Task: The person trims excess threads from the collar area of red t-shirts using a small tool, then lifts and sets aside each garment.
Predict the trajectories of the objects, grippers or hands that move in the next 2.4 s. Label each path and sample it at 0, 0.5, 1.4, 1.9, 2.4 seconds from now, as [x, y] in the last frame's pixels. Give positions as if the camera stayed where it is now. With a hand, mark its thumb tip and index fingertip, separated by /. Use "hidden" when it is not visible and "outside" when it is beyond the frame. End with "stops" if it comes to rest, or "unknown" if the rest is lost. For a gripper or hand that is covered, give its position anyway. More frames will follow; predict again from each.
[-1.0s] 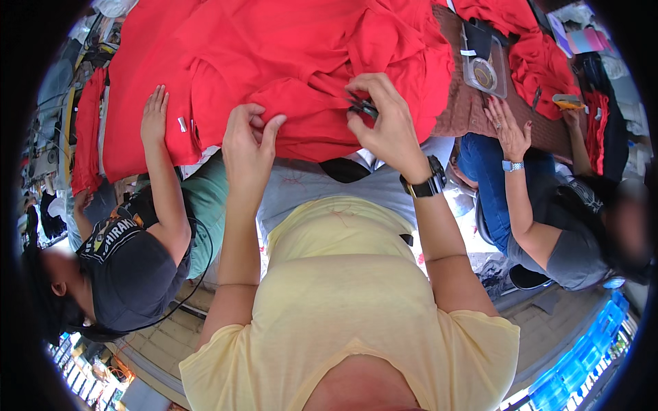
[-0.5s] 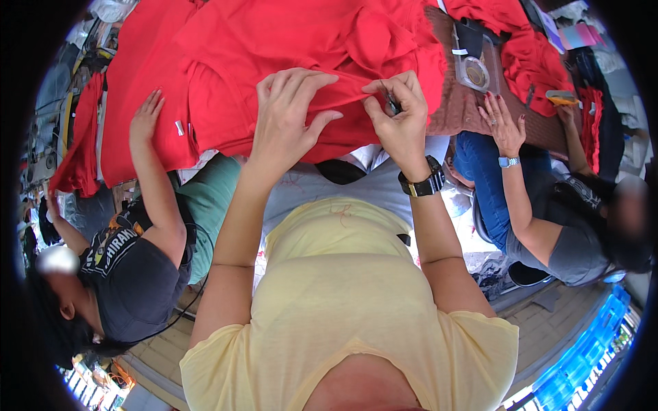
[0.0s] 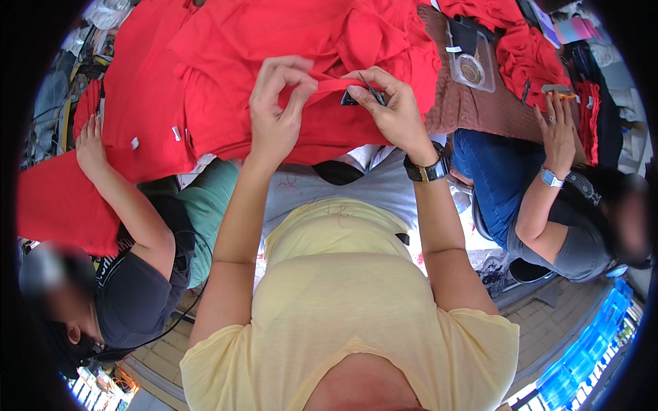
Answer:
small black thread snips: [375, 95] [405, 103] [334, 90] [349, 70] [369, 42]
left hand: [306, 77]/[308, 80] [302, 165]/[294, 159] [306, 91]/[296, 78] [291, 98]/[289, 94] [289, 120]/[272, 114]
right hand: [350, 91]/[345, 79] [389, 99]/[384, 87] [311, 84]/[314, 93] [327, 66]/[323, 75] [347, 36]/[341, 46]

